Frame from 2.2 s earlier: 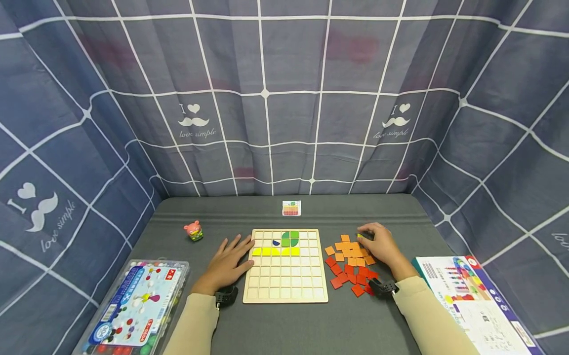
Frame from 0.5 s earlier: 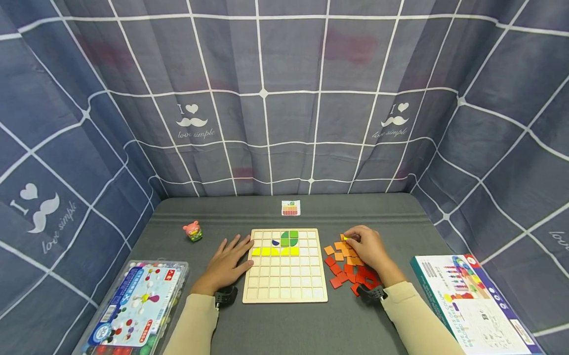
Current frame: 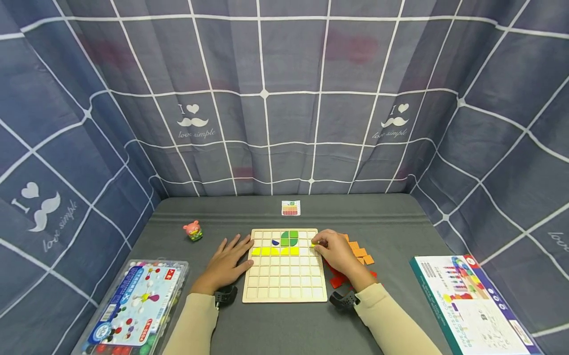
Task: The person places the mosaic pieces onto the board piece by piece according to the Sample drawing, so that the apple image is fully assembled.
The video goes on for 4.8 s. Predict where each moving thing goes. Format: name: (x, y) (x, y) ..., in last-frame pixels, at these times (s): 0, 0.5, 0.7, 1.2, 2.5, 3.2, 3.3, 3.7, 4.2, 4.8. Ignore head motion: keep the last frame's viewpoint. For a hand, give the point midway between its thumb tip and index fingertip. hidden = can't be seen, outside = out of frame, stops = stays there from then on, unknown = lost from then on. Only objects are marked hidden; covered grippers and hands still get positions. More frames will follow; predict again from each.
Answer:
yellow mosaic piece: (314, 246) (300, 252) stops
orange square tile: (344, 237) (344, 237) (344, 237) (344, 237) hidden (344, 236) (344, 236) (341, 236) (330, 233) (298, 241)
right hand: (312, 248) (298, 255) (301, 254) (300, 255) (318, 242) (341, 237) (341, 238) (339, 237) (328, 236) (295, 245)

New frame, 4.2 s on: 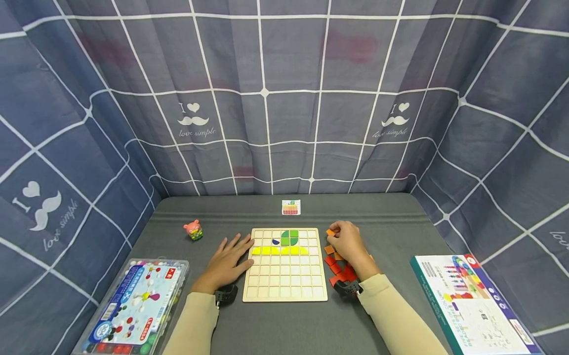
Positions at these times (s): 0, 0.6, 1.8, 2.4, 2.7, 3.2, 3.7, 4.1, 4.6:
orange square tile: (331, 233) (298, 241) (255, 260) stops
orange square tile: (329, 249) (329, 249) (329, 249) (329, 249) (329, 249) (329, 249) (329, 249) (317, 247) (277, 259)
right hand: (328, 235) (295, 245) (251, 265) (267, 258) (299, 247) (326, 253) (324, 252) (313, 250) (272, 263)

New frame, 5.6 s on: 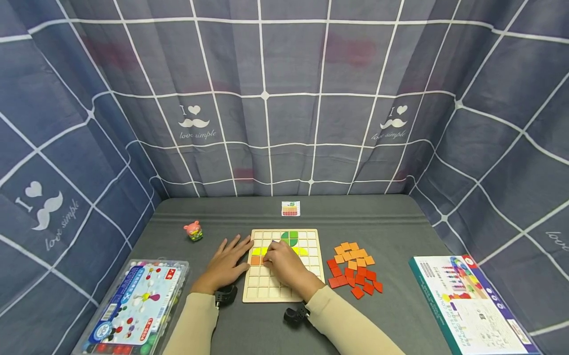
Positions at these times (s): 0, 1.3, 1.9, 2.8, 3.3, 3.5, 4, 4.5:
orange square tile: (339, 249) (339, 249) (339, 249) (315, 251) (280, 260) (275, 261) stops
right hand: (260, 266) (335, 249) (336, 253) (312, 255) (276, 264) (271, 265) (272, 265) (304, 256)

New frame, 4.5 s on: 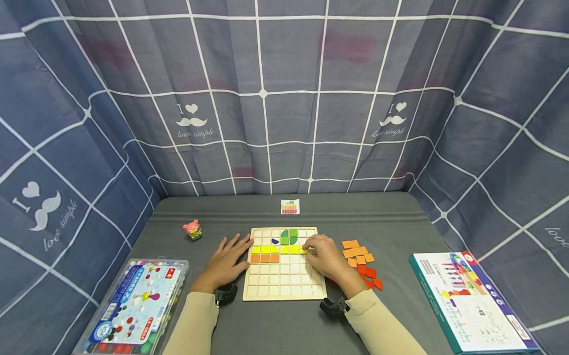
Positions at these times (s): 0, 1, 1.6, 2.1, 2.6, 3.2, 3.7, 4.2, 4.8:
orange square tile: (336, 257) (335, 257) (318, 259) (295, 260) (285, 257) stops
right hand: (304, 254) (335, 260) (318, 262) (294, 264) (283, 264) (300, 259) (342, 248) (345, 248) (339, 246)

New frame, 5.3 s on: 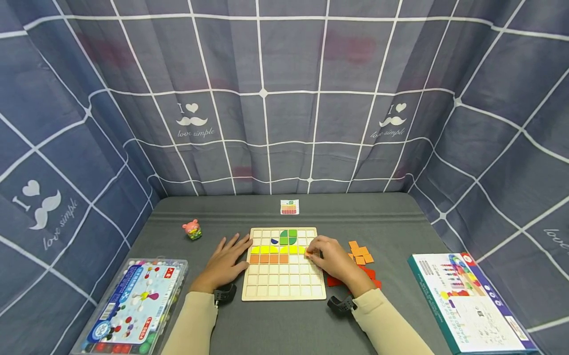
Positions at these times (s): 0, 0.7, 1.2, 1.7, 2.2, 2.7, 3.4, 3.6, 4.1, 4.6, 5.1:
orange square tile: (308, 253) (293, 258) stops
orange square tile: (348, 255) (348, 255) (348, 255) (348, 256) (349, 257) (348, 256) (330, 256) (321, 258) (305, 258) stops
right hand: (305, 257) (289, 265) (291, 264) (325, 252) (342, 261) (348, 260) (327, 259) (318, 261) (301, 262) stops

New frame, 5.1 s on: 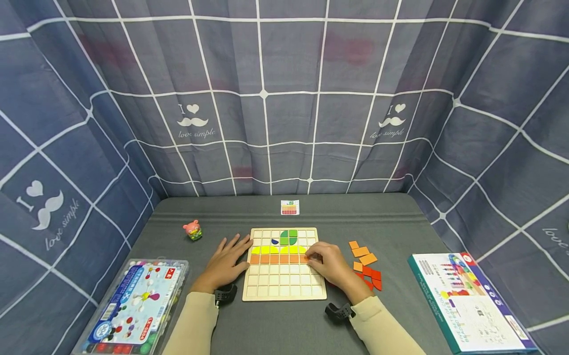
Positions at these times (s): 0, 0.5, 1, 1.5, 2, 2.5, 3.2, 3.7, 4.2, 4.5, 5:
orange square tile: (354, 245) (354, 245) (353, 245) (353, 245) (345, 243) (328, 248) (278, 266) (256, 271) stops
right hand: (305, 262) (338, 249) (347, 245) (348, 245) (343, 245) (325, 251) (274, 268) (252, 273) (249, 273) (251, 271) (302, 254)

